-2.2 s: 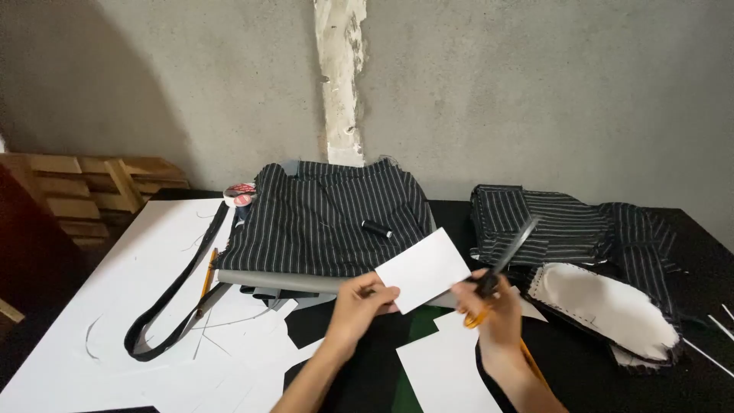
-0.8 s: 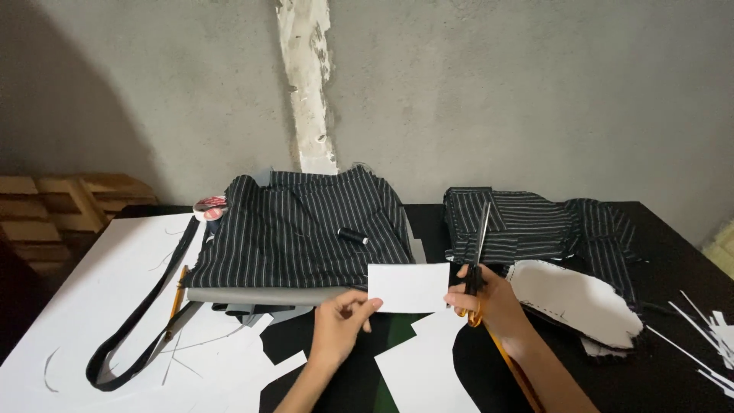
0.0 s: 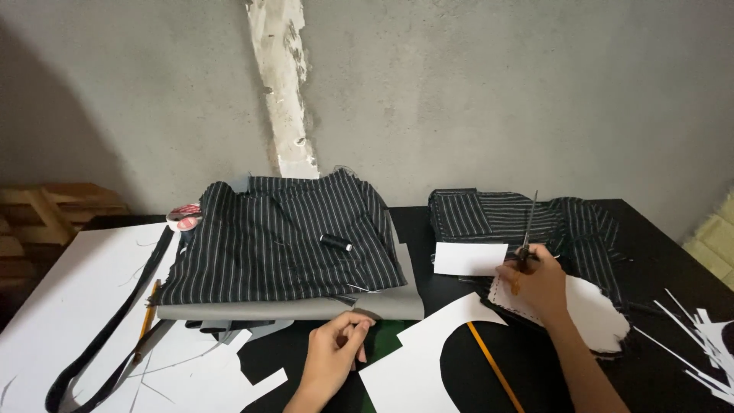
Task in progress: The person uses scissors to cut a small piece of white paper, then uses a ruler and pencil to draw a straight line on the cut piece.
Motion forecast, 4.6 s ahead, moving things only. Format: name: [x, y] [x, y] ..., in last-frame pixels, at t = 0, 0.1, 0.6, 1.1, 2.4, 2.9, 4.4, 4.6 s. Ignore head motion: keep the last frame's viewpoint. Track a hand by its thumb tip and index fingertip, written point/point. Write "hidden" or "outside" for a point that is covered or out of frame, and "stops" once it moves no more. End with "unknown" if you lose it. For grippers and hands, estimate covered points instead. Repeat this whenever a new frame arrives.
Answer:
small white paper rectangle: [470, 259] [471, 259] [474, 258] [478, 258] [370, 307] [371, 285] [464, 253] [471, 250]
scissors with orange and black handles: [524, 250] [528, 249] [528, 245] [531, 246] [418, 283] [423, 291] [567, 244] [563, 252]
left hand: [367, 324]/[376, 326] [367, 324]/[375, 326] [368, 325]/[378, 327] [368, 326]/[378, 328] [356, 317]/[334, 319] [359, 322]/[350, 298] [448, 260]/[440, 262] [455, 252]/[449, 247]
right hand: [499, 270]/[514, 262] [502, 267]/[516, 258] [501, 259]/[518, 256] [503, 261]/[522, 255] [393, 320]/[402, 296] [385, 312]/[395, 289] [536, 255]/[551, 248] [530, 264]/[548, 259]

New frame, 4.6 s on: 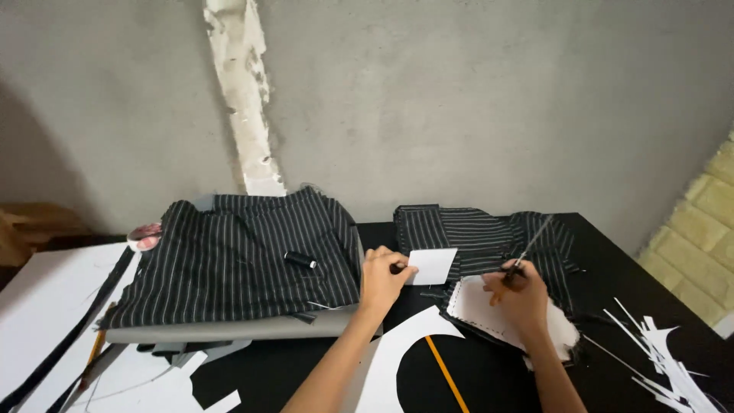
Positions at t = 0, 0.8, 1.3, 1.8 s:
small white paper rectangle: [431, 266] [424, 252] [344, 254] [306, 402]
scissors with orange and black handles: [515, 266] [511, 272] [514, 245] [419, 382]
left hand: [416, 269]/[410, 264] [411, 257]/[407, 255] [323, 262]/[316, 265] [281, 390]/[283, 390]
right hand: [486, 278]/[503, 273] [483, 282]/[498, 277] [493, 251]/[498, 239] outside/[402, 389]

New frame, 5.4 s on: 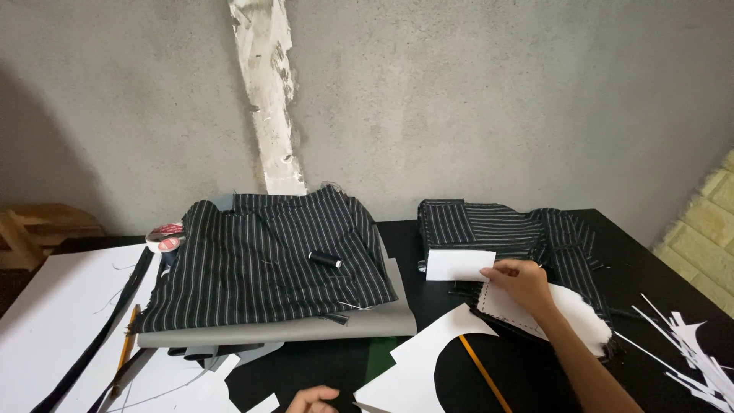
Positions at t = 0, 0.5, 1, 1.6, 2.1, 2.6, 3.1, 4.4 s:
small white paper rectangle: [460, 265] [459, 265] [442, 298] [325, 363] [316, 369] outside [381, 393] [306, 369]
scissors with orange and black handles: hidden hidden outside outside outside [450, 383] [457, 384] outside
right hand: [485, 272]/[487, 274] [484, 271]/[487, 276] [494, 321]/[489, 314] outside outside outside/[436, 393] [442, 401]/[437, 401] outside

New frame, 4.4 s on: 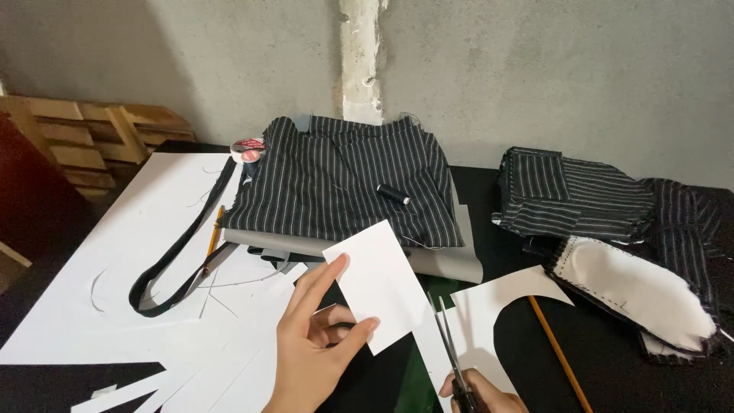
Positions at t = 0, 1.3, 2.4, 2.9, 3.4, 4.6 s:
small white paper rectangle: [377, 286] [397, 301] [396, 299] [395, 298] [395, 300] [415, 319]
left hand: [374, 323]/[344, 259] [386, 338]/[360, 271] [388, 337]/[360, 268] [387, 337]/[358, 267] [387, 339]/[357, 267] [401, 355]/[379, 282]
right hand: [456, 407]/[442, 395] [466, 406]/[453, 395] [463, 407]/[454, 395] [470, 412]/[455, 397] outside/[455, 399] [460, 411]/[459, 395]

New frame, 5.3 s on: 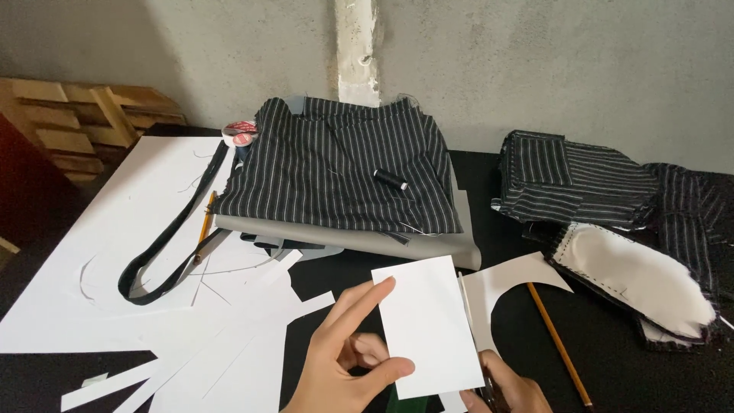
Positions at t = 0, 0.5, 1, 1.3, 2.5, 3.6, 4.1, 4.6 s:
small white paper rectangle: [428, 327] [433, 331] [434, 335] [437, 339] [427, 327] [381, 324] stops
scissors with orange and black handles: [478, 358] [482, 358] [483, 358] [484, 359] [502, 341] [463, 363] stops
left hand: [412, 364]/[394, 283] [415, 368]/[401, 287] [417, 373]/[406, 290] [420, 375]/[407, 290] [398, 348]/[373, 289] [353, 300]/[355, 289] stops
right hand: [456, 387]/[462, 376] [460, 384]/[464, 373] [464, 381]/[463, 371] [458, 389]/[462, 363] [484, 354]/[473, 356] [453, 412]/[456, 391] outside/[454, 390] [462, 408]/[455, 389]

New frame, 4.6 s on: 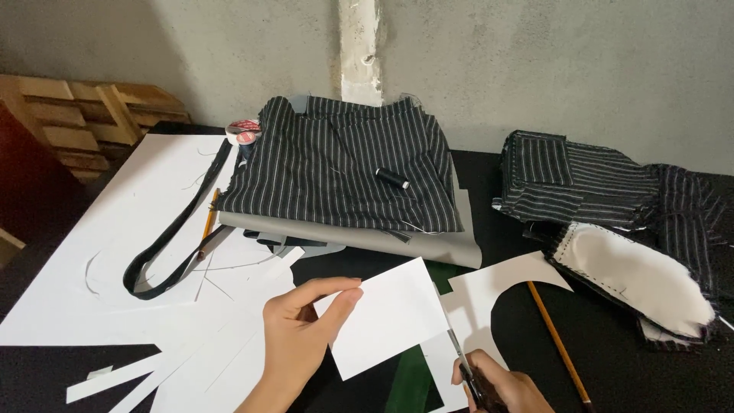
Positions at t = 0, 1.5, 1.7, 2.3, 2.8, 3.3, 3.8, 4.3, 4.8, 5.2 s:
small white paper rectangle: [382, 318] [391, 327] [389, 331] [393, 338] [395, 340] [391, 336] [396, 341] [395, 340] [400, 349] [388, 321]
scissors with orange and black handles: [462, 358] [466, 362] [463, 363] [463, 365] [464, 365] [461, 365] [463, 363] [464, 363] [466, 365] [485, 340]
left hand: [354, 294]/[357, 286] [370, 306]/[371, 292] [378, 311]/[379, 289] [384, 319]/[387, 291] [384, 321]/[387, 293] [381, 316]/[385, 289] [384, 322]/[388, 293] [383, 321]/[387, 294] [389, 330]/[393, 301] [373, 308]/[363, 273]
right hand: [461, 404]/[454, 385] [461, 407]/[460, 386] [457, 409]/[458, 387] [459, 407]/[457, 387] [459, 407]/[458, 386] [458, 402]/[452, 384] [454, 401]/[455, 386] [455, 410]/[457, 389] [454, 408]/[455, 384] [476, 383]/[463, 361]

